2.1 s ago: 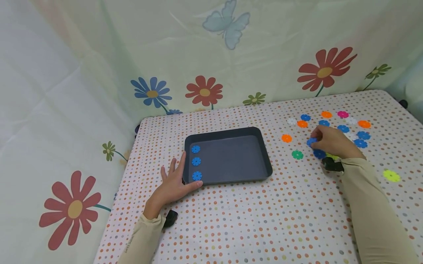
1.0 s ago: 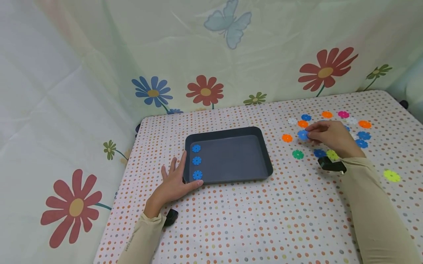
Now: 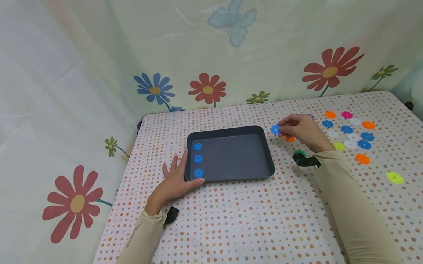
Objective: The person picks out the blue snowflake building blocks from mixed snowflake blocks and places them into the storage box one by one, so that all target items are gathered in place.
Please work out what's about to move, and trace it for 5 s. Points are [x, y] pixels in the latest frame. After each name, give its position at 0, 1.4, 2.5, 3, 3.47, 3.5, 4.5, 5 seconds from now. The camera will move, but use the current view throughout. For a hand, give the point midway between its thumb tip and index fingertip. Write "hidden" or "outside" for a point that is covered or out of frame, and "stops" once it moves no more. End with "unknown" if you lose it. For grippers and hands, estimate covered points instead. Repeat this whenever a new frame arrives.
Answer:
blue snowflake block: [276, 130] [244, 130] [225, 132] [218, 134] [214, 136] [214, 137] [211, 145] [211, 145]
right hand: [288, 127] [256, 128] [237, 130] [230, 133] [225, 135] [225, 135] [222, 142] [222, 143]

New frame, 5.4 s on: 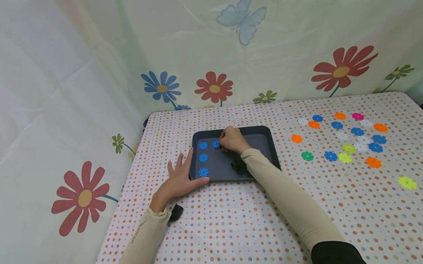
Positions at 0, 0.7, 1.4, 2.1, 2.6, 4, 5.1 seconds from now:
right hand: [229, 143] [229, 143] [236, 135] [272, 133] [296, 135] [340, 157] [343, 153]

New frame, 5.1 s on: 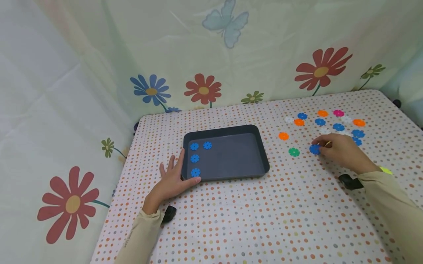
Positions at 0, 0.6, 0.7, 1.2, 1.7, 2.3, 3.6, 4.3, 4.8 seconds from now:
blue snowflake block: [315, 150] [315, 150] [315, 149] [314, 149] [310, 147] [305, 145] [295, 141] [289, 139] [283, 138]
right hand: [326, 148] [327, 148] [328, 147] [327, 146] [323, 144] [318, 142] [306, 136] [300, 135] [293, 134]

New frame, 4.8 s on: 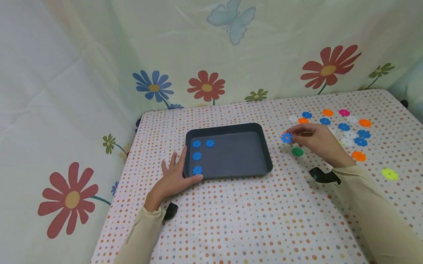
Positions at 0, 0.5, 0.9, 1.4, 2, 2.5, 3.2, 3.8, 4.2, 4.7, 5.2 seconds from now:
blue snowflake block: [287, 138] [278, 138] [270, 137] [262, 138] [246, 139] [238, 140] [224, 143] [217, 146] [213, 148] [212, 149] [211, 153]
right hand: [297, 134] [288, 134] [280, 134] [272, 135] [257, 137] [249, 138] [236, 140] [228, 143] [224, 144] [224, 146] [222, 150]

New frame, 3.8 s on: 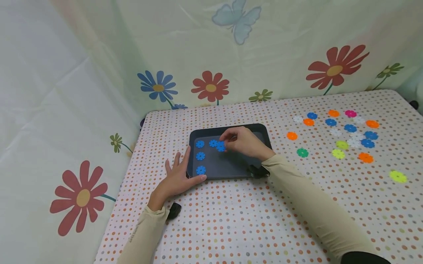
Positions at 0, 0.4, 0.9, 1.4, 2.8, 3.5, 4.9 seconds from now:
blue snowflake block: [221, 147] [217, 148] [216, 150] [215, 153] stops
right hand: [232, 143] [228, 144] [227, 146] [226, 150] [227, 150] [268, 115] [321, 111]

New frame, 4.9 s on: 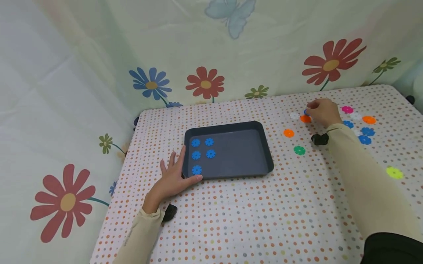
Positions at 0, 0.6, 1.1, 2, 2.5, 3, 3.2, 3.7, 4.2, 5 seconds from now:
blue snowflake block: [308, 112] [307, 112] [311, 112] [295, 111] [285, 111] [277, 112] [271, 114] [254, 120] [233, 135] [215, 153]
right hand: [318, 108] [317, 113] [321, 113] [308, 107] [297, 108] [289, 109] [283, 110] [265, 117] [244, 132] [227, 151]

